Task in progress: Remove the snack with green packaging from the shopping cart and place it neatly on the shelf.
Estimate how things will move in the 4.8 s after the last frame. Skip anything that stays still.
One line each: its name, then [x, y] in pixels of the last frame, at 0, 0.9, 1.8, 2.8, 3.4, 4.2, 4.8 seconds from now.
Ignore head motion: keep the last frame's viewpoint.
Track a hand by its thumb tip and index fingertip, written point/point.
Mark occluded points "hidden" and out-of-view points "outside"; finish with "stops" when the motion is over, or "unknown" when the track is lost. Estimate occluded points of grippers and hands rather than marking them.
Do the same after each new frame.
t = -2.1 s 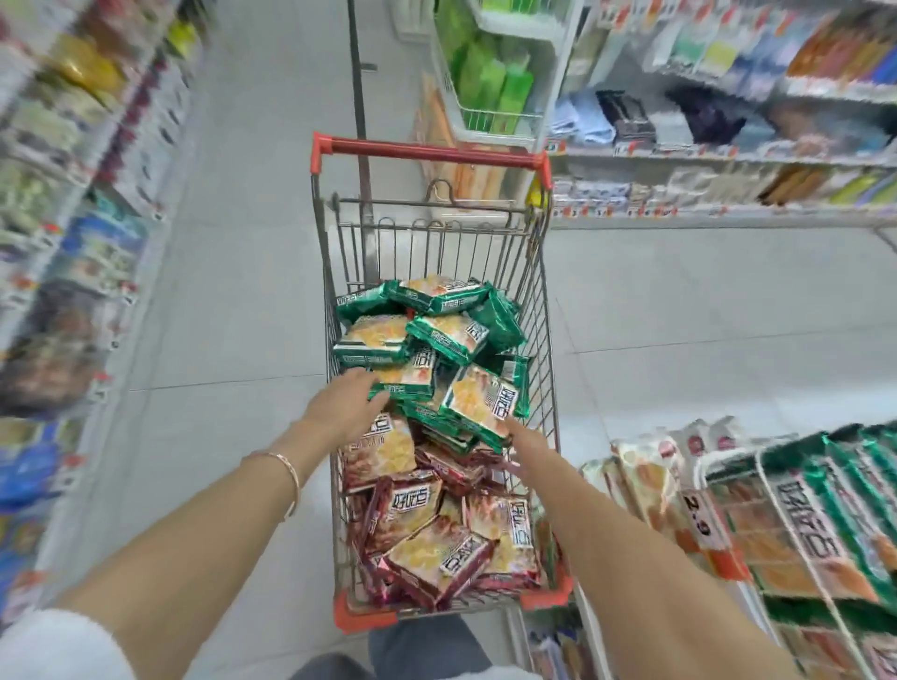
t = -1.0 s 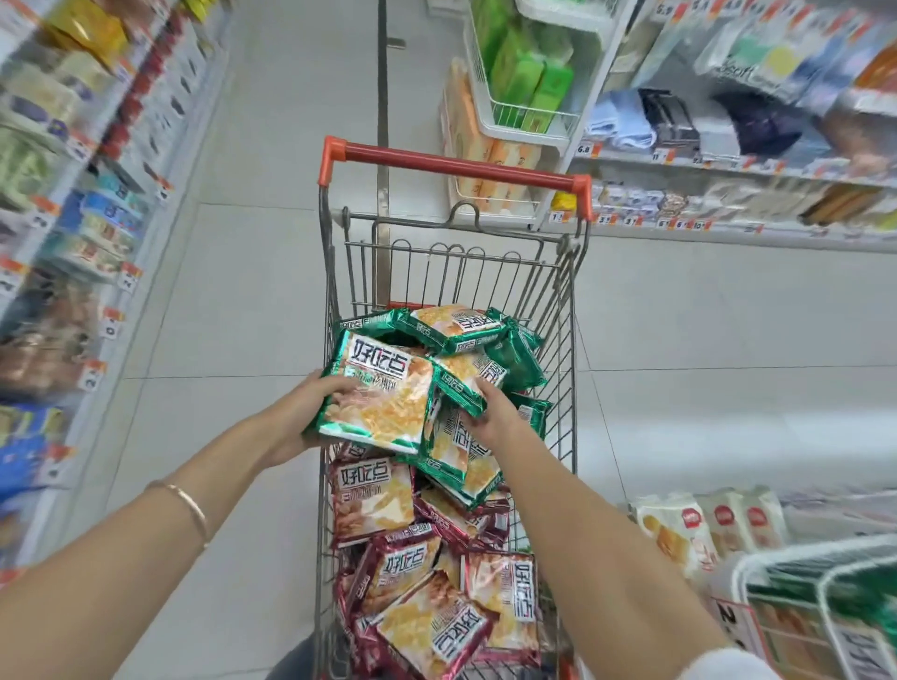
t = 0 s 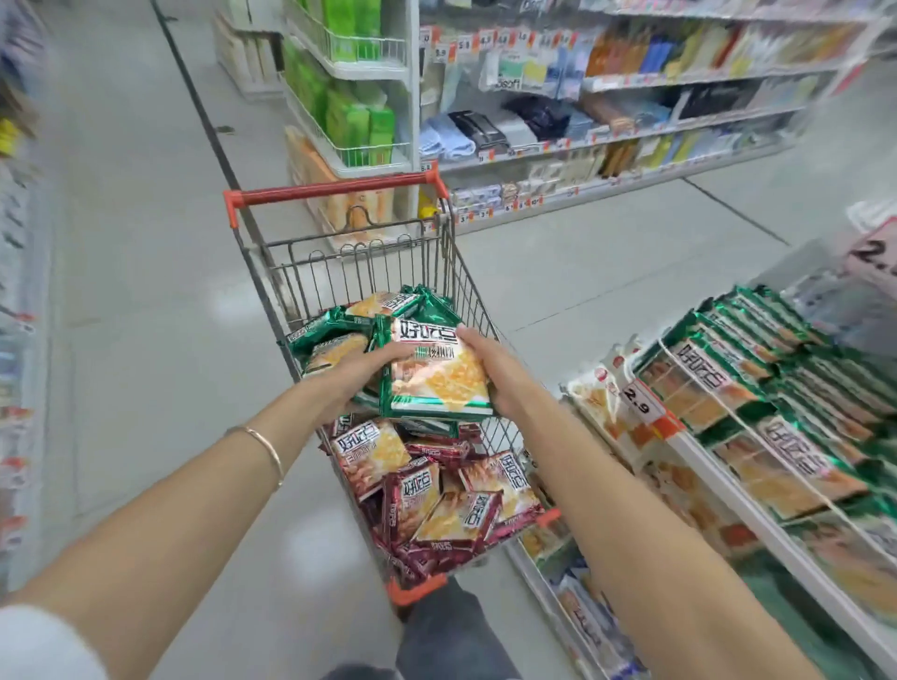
green snack packet: [428, 409] outside outside outside hidden hidden hidden
green snack packet: [437, 369] outside outside outside stops
green snack packet: hidden hidden hidden hidden [380, 378] [403, 376] [320, 384]
green snack packet: hidden hidden hidden hidden [414, 386] [404, 385] [396, 384]
left hand: [429, 346]/[389, 349] outside outside [605, 412]/[595, 381] [350, 394]/[340, 386] [390, 355]/[368, 380] [299, 372]/[296, 384]
right hand: [448, 337]/[446, 355] outside outside [693, 488]/[682, 450] [445, 403]/[438, 375] [409, 353]/[401, 362] [392, 401]/[410, 409]

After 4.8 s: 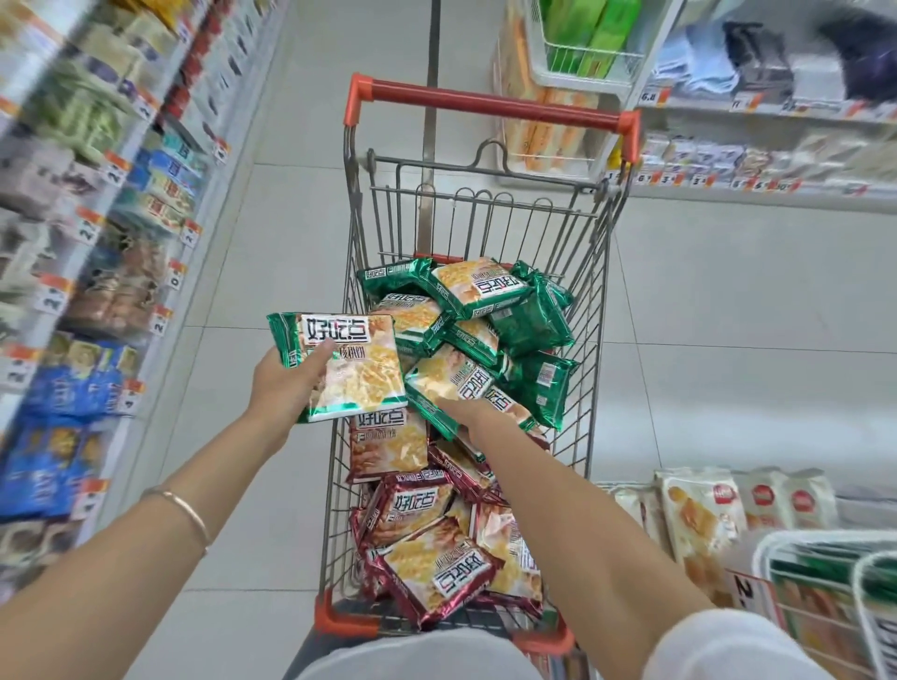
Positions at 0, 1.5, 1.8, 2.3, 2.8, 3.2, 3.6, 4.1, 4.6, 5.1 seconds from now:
green snack packet: [343, 365] outside hidden hidden hidden hidden hidden hidden hidden hidden
green snack packet: [451, 384] outside hidden hidden hidden outside outside outside outside outside
left hand: [330, 340]/[323, 349] outside unknown
right hand: [438, 401]/[459, 412] outside unknown

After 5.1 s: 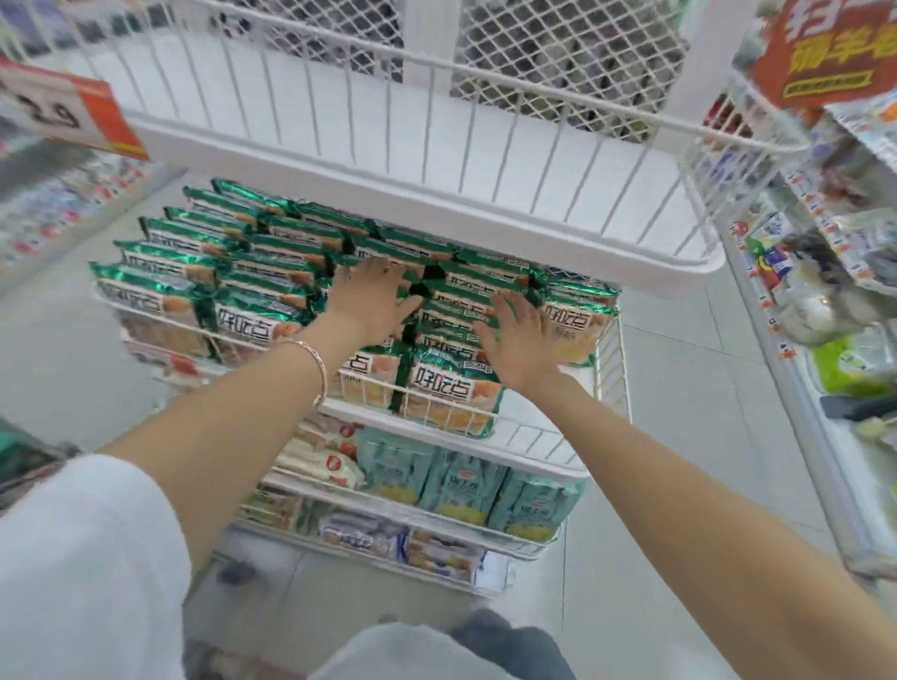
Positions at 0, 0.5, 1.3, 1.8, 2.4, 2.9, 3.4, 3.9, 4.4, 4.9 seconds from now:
left hand: [418, 298]/[399, 267] [121, 377]/[87, 364] outside outside outside outside outside outside outside outside
right hand: [476, 320]/[493, 297] [243, 317]/[256, 288] outside outside outside outside outside outside outside outside

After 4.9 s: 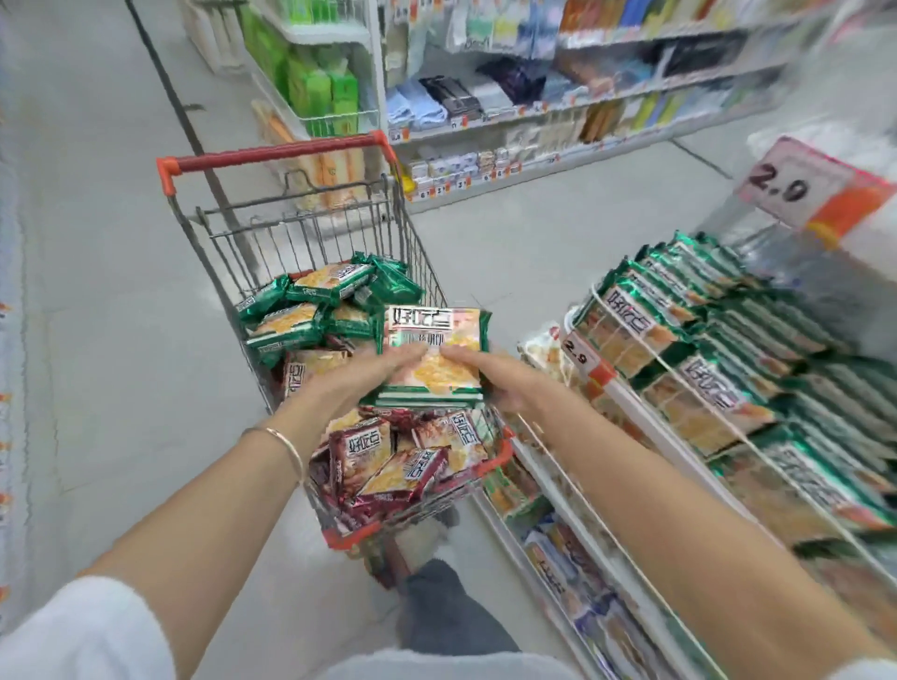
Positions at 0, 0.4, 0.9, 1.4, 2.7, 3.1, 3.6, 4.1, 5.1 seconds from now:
green snack packet: [428, 397] [748, 511] outside outside outside hidden hidden hidden hidden
green snack packet: [433, 352] [788, 450] outside outside outside stops
green snack packet: [287, 328] [287, 328] [287, 328] [287, 328] [287, 328] [287, 328] [287, 328] [290, 322] [251, 274]
green snack packet: [331, 280] [331, 280] [331, 280] [331, 280] [331, 280] [331, 280] [331, 280] [326, 280] [368, 270]
left hand: [428, 332]/[409, 346] [813, 448]/[698, 370] outside outside outside [451, 426]/[433, 389] [279, 383]/[267, 378] [257, 283]/[255, 281] [246, 224]/[232, 245]
right hand: [435, 358]/[438, 367] [793, 455]/[766, 435] outside outside outside [571, 461]/[574, 416] [389, 384]/[391, 357] [331, 277]/[346, 298] [373, 284]/[369, 294]

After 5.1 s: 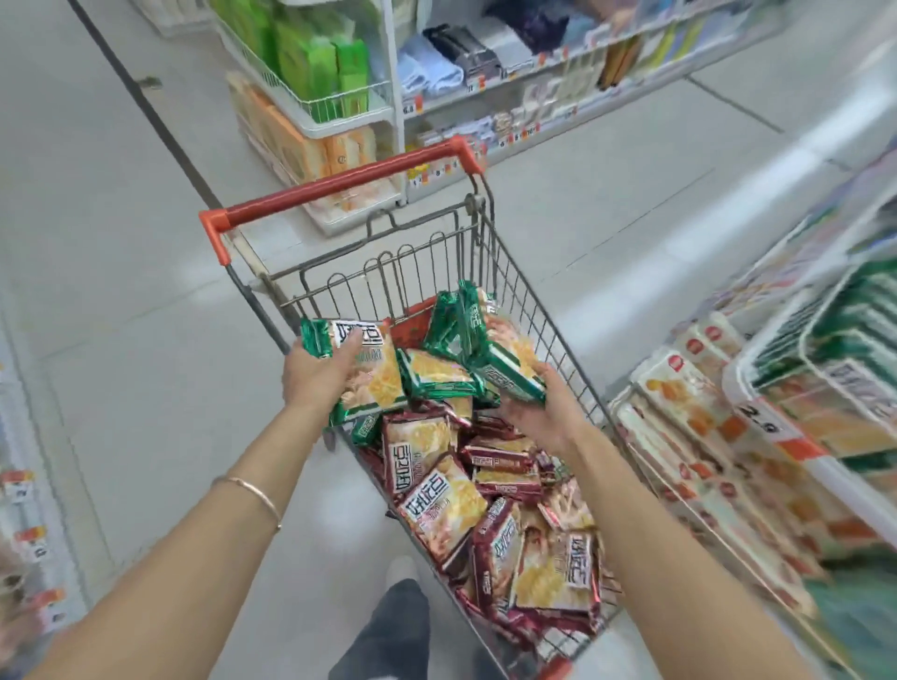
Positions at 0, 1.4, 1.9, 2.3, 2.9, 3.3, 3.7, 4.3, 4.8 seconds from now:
green snack packet: [356, 366] outside outside outside outside outside hidden hidden hidden
green snack packet: [502, 344] outside outside outside outside outside outside hidden hidden
left hand: [365, 321]/[335, 339] outside outside outside outside outside [780, 570]/[753, 568] [407, 415]/[408, 428] [384, 389]/[387, 392]
right hand: [520, 368]/[506, 374] outside outside outside outside outside outside [537, 458]/[532, 434] [437, 371]/[442, 388]

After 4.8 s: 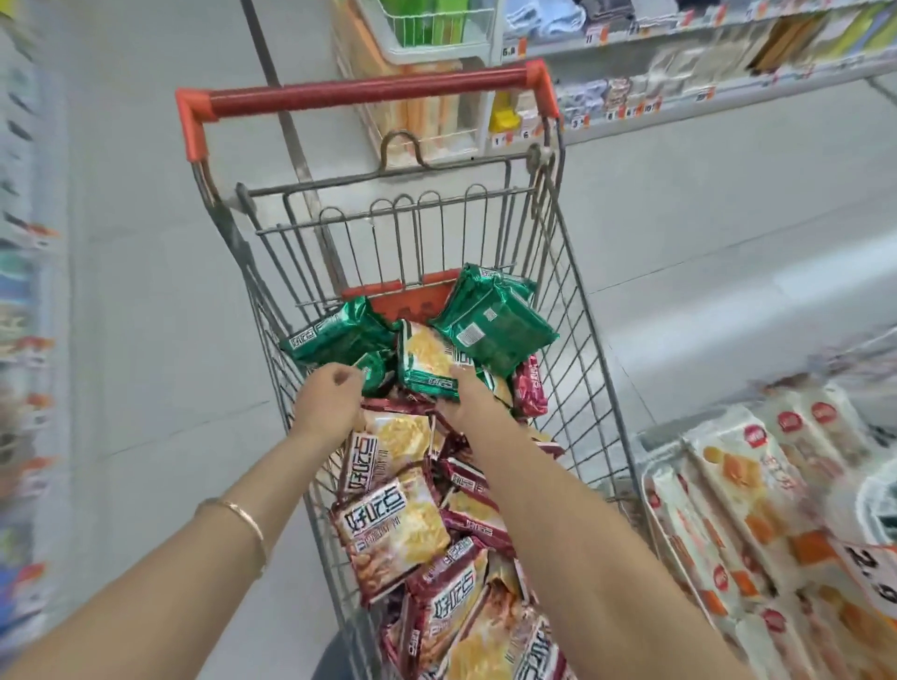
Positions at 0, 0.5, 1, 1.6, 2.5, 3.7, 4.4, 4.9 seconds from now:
green snack packet: [430, 360] [428, 436] [394, 435] [429, 566] outside outside hidden hidden
green snack packet: [496, 328] [484, 321] [458, 352] [422, 462] outside outside outside hidden
left hand: [356, 366]/[361, 371] [421, 406]/[388, 412] [330, 366]/[356, 398] [380, 454]/[409, 453] outside/[889, 447] outside outside [427, 395]/[420, 358]
right hand: [439, 360]/[443, 380] [499, 331]/[517, 297] [500, 392]/[496, 350] [489, 456]/[461, 411] outside outside outside [515, 483]/[522, 439]

